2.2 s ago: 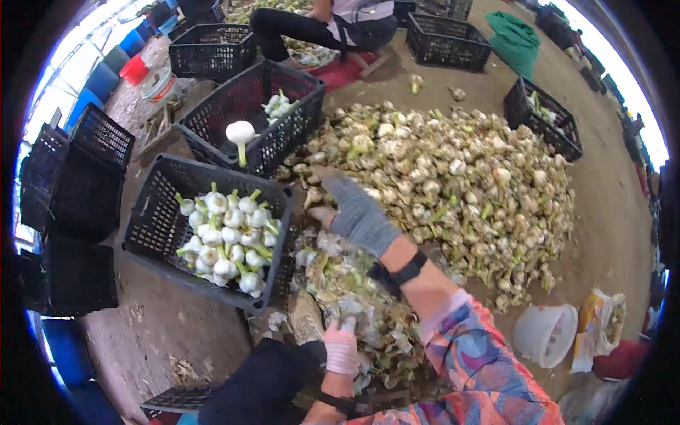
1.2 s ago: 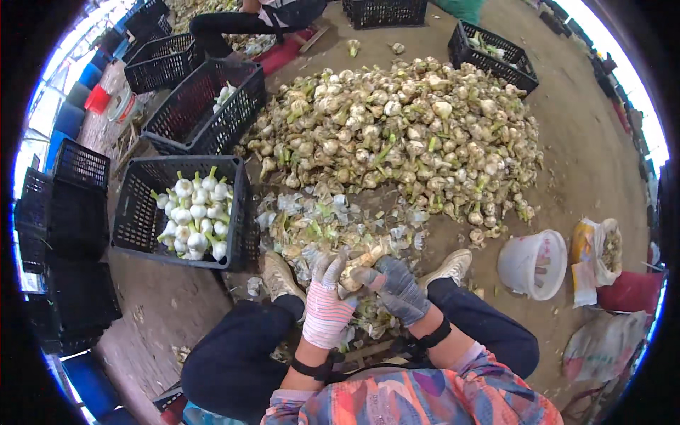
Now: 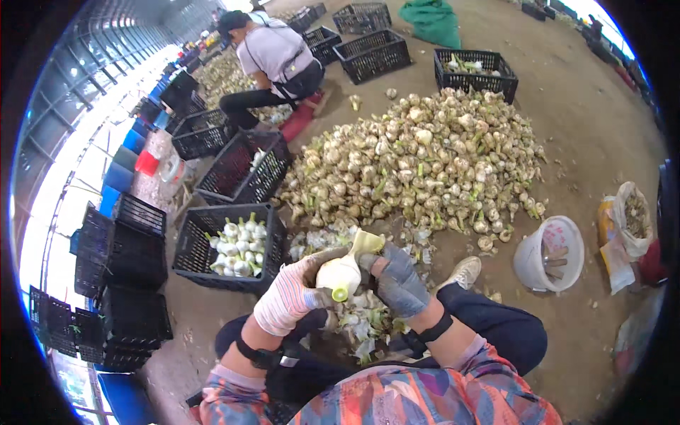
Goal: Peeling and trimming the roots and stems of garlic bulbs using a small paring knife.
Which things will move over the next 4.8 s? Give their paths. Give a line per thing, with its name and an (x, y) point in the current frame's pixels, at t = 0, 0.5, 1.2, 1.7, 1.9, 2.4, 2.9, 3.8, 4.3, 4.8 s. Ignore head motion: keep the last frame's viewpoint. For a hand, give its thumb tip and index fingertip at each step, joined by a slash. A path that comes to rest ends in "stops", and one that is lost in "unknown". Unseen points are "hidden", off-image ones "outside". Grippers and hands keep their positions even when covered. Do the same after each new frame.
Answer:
large garlic bulb with green stem: (339, 277) (321, 260) (321, 251) (219, 236) stops
garlic bulb with green stem: hidden hidden hidden hidden (322, 217) (326, 257) (325, 266) (333, 271) (332, 267) (330, 265)
left hand: (344, 298)/(342, 253) (299, 282)/(301, 237) (326, 290)/(323, 293) (335, 279)/(336, 271) (316, 252)/(315, 245) (326, 264)/(313, 238) (327, 267)/(315, 247) (325, 268)/(325, 245) (323, 275)/(322, 255) (321, 273)/(315, 272)
right hand: (364, 259)/(356, 250) (345, 266)/(332, 231) (304, 241)/(303, 236) (356, 199)/(345, 192) (335, 228)/(324, 216) (318, 246)/(321, 245) (331, 257)/(327, 258) (333, 258)/(338, 251) (334, 257)/(333, 251) (332, 270)/(325, 245)

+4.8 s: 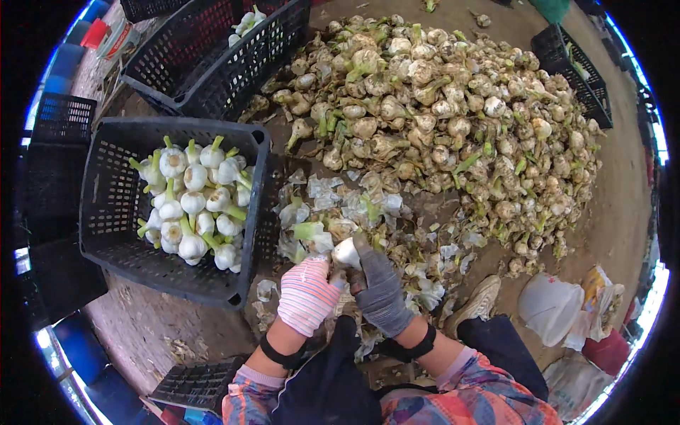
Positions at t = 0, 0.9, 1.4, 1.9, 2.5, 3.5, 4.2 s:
garlic bulb with green stem: (346, 253) (352, 265) (356, 276) (154, 251) (173, 234) stops
left hand: (338, 276)/(326, 270) (301, 245)/(298, 246) (339, 276)/(341, 264) (323, 258)/(324, 260) (330, 252)/(326, 248) (350, 274)/(341, 232) (328, 269)/(340, 240)
right hand: (358, 278)/(359, 237) (366, 278)/(358, 257) (377, 282)/(356, 280) (349, 219)/(354, 176) (386, 222)/(388, 201) (347, 254)/(347, 242) (365, 259)/(362, 247)

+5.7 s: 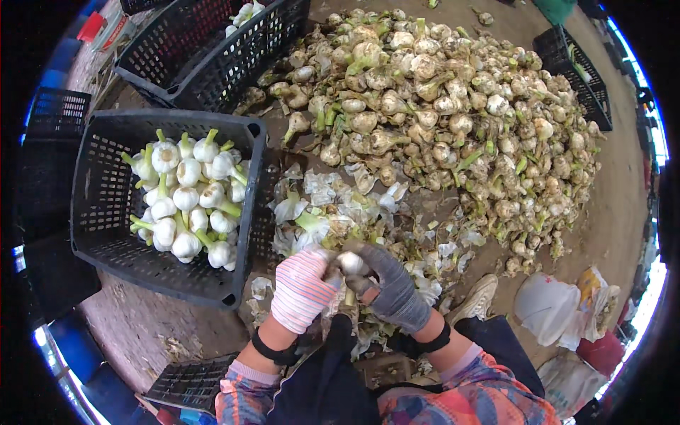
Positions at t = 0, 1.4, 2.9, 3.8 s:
garlic bulb with green stem: (351, 263) (198, 251) (227, 216) (227, 216)
garlic bulb with green stem: hidden hidden (345, 262) (357, 280)
left hand: (335, 272)/(328, 263) (323, 255)/(323, 244) (363, 280)/(345, 236) (352, 303)/(356, 263)
right hand: (352, 284)/(354, 247) (323, 242)/(333, 176) (363, 263)/(355, 255) (348, 267)/(349, 245)

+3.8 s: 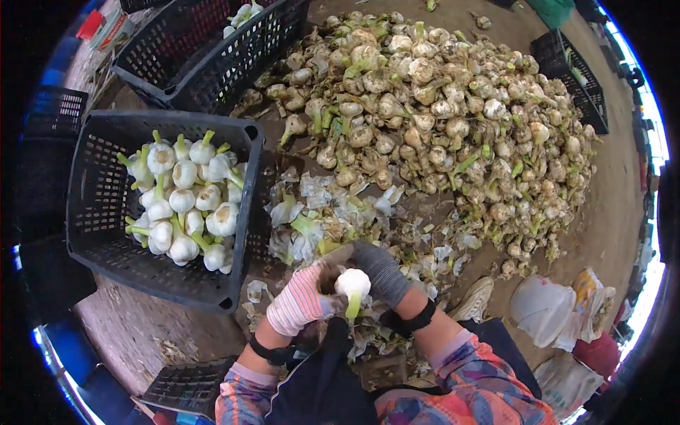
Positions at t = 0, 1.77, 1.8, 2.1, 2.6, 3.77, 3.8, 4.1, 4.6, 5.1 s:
garlic bulb with green stem: (353, 284) (349, 262) (347, 264) (346, 266) (330, 278) (330, 290) (332, 288) (343, 296) (348, 303) (226, 191)
left hand: (348, 306)/(351, 267) (328, 273)/(326, 257) (335, 276)/(333, 259) (302, 261)/(300, 257) (329, 280)/(334, 252) (330, 282)/(337, 257) (331, 283)/(336, 257) (352, 302)/(341, 255) (357, 317)/(346, 265) (302, 280)/(296, 243)
right hand: (343, 270)/(344, 248) (355, 281)/(351, 250) (354, 281)/(351, 249) (351, 283)/(345, 259) (346, 292)/(347, 265) (352, 281)/(346, 267) (349, 287)/(343, 272) (370, 263)/(366, 251) (362, 274)/(360, 261) (364, 157)/(347, 140)

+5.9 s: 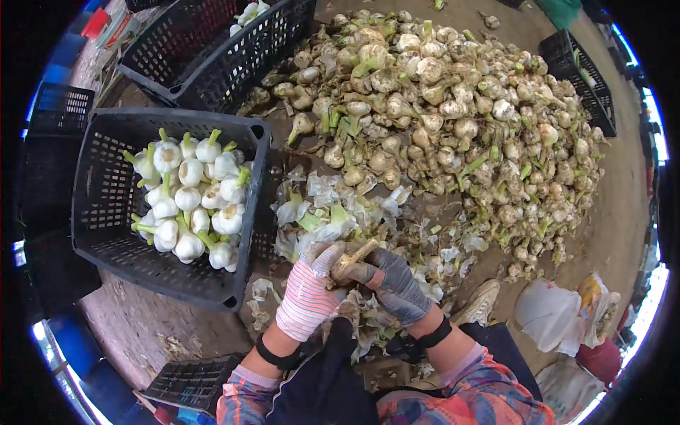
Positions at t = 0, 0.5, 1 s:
garlic bulb with dirty brown skin: (346, 266) (341, 268) (338, 277)
left hand: (344, 287)/(341, 244) (344, 289)/(337, 245) (351, 300)/(333, 248)

